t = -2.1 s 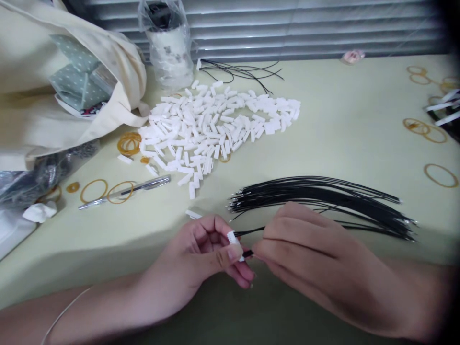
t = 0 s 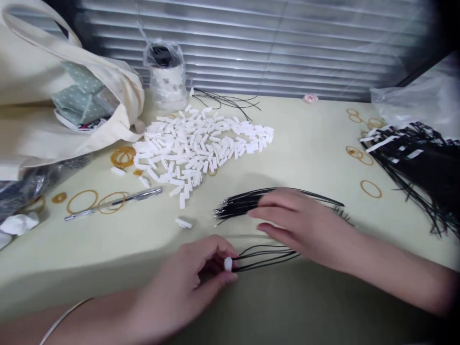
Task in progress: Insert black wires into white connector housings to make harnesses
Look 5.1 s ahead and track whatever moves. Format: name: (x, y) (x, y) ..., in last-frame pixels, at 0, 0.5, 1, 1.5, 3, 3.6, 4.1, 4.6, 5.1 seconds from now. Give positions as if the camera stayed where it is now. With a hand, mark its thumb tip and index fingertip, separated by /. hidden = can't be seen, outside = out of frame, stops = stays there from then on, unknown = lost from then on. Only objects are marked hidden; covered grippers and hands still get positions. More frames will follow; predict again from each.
white connector housing with black wires: (229, 264) (221, 242) (222, 246) (221, 246) (225, 247) (223, 243) (221, 239) (222, 241) (222, 246)
black wire with metal tip: (260, 218) (242, 230) (233, 237) (233, 240) hidden hidden hidden hidden hidden
black wire with metal tip: hidden hidden hidden hidden hidden (239, 209) (241, 223) (238, 233) (233, 241)
left hand: (231, 274)/(236, 265) (229, 241)/(226, 236) (230, 245)/(226, 244) (230, 245)/(226, 245) (231, 248)/(228, 244) (229, 243)/(227, 237) (228, 240)/(225, 235) (228, 244)/(224, 240) (229, 246)/(224, 245)
right hand: (265, 225)/(253, 216) (251, 228)/(248, 234) (243, 236)/(245, 246) (243, 241)/(242, 249) (238, 199)/(242, 202) (243, 209)/(240, 214) (255, 218)/(250, 225) (253, 235)/(254, 246) (245, 239)/(250, 259)

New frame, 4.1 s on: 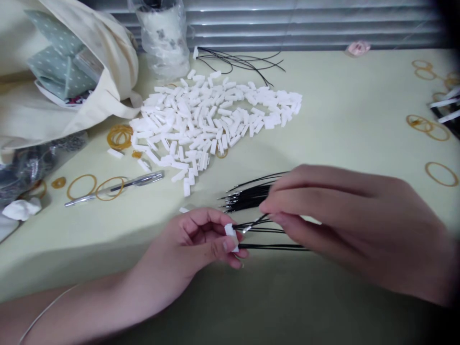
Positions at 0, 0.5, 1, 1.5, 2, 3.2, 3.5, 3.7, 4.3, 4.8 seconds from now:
white connector housing with black wires: (231, 237) (233, 238) (233, 245) (232, 244) (235, 239) (238, 245) (239, 248) (240, 251) (235, 237) (237, 240)
black wire with metal tip: (259, 219) (254, 229) (247, 238) (245, 237) (253, 229) (245, 235) (245, 238) (245, 241) (250, 224) (252, 229)
left hand: (241, 239)/(237, 232) (241, 243)/(235, 237) (242, 246)/(236, 244) (244, 248)/(237, 244) (238, 243)/(242, 239) (241, 243)/(249, 245) (243, 248)/(249, 251) (245, 252)/(250, 259) (238, 233)/(245, 231) (241, 239)/(245, 239)
right hand: (280, 215)/(272, 223) (274, 233)/(274, 246) (263, 238)/(268, 262) (254, 234)/(254, 250) (256, 233)/(257, 240) (256, 231)/(256, 244) (253, 232)/(252, 245) (251, 235)/(250, 248) (268, 221)/(263, 231) (261, 224)/(265, 237)

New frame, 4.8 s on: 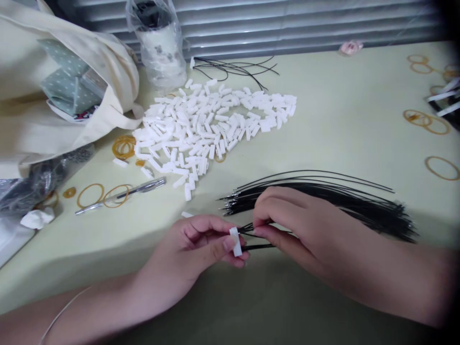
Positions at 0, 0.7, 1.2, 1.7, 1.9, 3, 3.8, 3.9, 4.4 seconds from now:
white connector housing with black wires: (236, 241) (236, 243) (232, 237) (233, 237) (233, 236) (234, 240) (239, 251) (237, 248) (230, 237)
black wire with metal tip: (250, 230) (243, 235) (246, 227) (243, 226) (243, 226) (241, 230) hidden hidden hidden
black wire with metal tip: hidden hidden hidden hidden hidden hidden hidden (244, 200) (251, 242)
left hand: (239, 240)/(243, 240) (242, 241)/(247, 246) (235, 235)/(240, 231) (236, 232)/(240, 226) (236, 232)/(239, 227) (242, 237)/(243, 239) (247, 256)/(241, 250) (245, 249)/(239, 246) (237, 234)/(233, 230)
right hand: (258, 225)/(263, 238) (256, 235)/(256, 247) (266, 232)/(260, 234) (265, 233)/(256, 236) (264, 233)/(257, 236) (256, 234)/(258, 247) (250, 204)/(245, 202) (248, 200)/(245, 202) (267, 244)/(270, 255)

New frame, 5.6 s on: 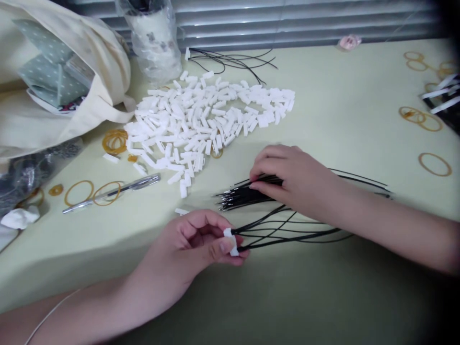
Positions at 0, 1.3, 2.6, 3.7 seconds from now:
white connector housing with black wires: (231, 241) (227, 235) stops
black wire with metal tip: (252, 182) (249, 243) (253, 230) (244, 239)
left hand: (241, 239)/(235, 235) (236, 234)/(230, 231) (235, 228)/(226, 227) (234, 230)/(227, 230)
right hand: (253, 182)/(252, 182) (271, 245)/(264, 253) (281, 237)/(271, 242) (262, 243)/(258, 251)

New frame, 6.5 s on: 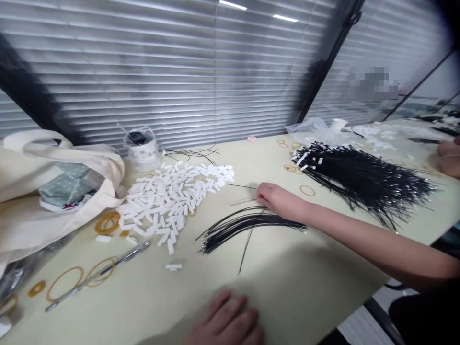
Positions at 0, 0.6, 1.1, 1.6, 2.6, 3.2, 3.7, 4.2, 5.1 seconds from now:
small white connector housing: (174, 266) (174, 266) (174, 266) (196, 281) (229, 301) (213, 274) (214, 276) (215, 276) (212, 272)
black wire with metal tip: hidden hidden hidden hidden (227, 227) (225, 259) (224, 260) (222, 263) (246, 238)
right hand: (256, 201)/(257, 199) (253, 208)/(248, 192) (246, 218)/(236, 216) (198, 283)/(202, 283) (224, 235)/(228, 233) (234, 256)/(230, 263) (231, 257)/(229, 264) (228, 257)/(227, 267) unknown

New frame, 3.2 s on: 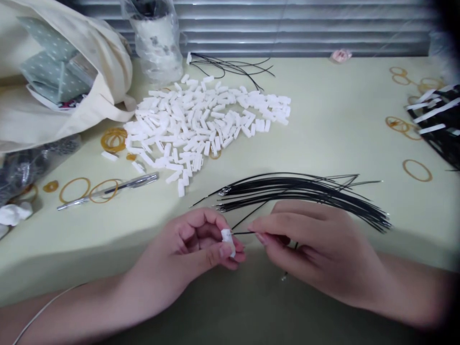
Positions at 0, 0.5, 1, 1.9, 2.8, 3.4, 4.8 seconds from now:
black wire with metal tip: (252, 233) (249, 233) (245, 236) (296, 216) (291, 199) (305, 204) (286, 187)
black wire with metal tip: (293, 251) (293, 251) (293, 251) hidden (248, 233) (241, 236) (280, 192)
black wire with metal tip: (255, 210) (255, 210) (255, 210) (255, 210) (255, 210) (255, 210) (243, 225)
right hand: (267, 236)/(258, 242) (262, 234)/(255, 239) (257, 233)/(250, 241) unknown

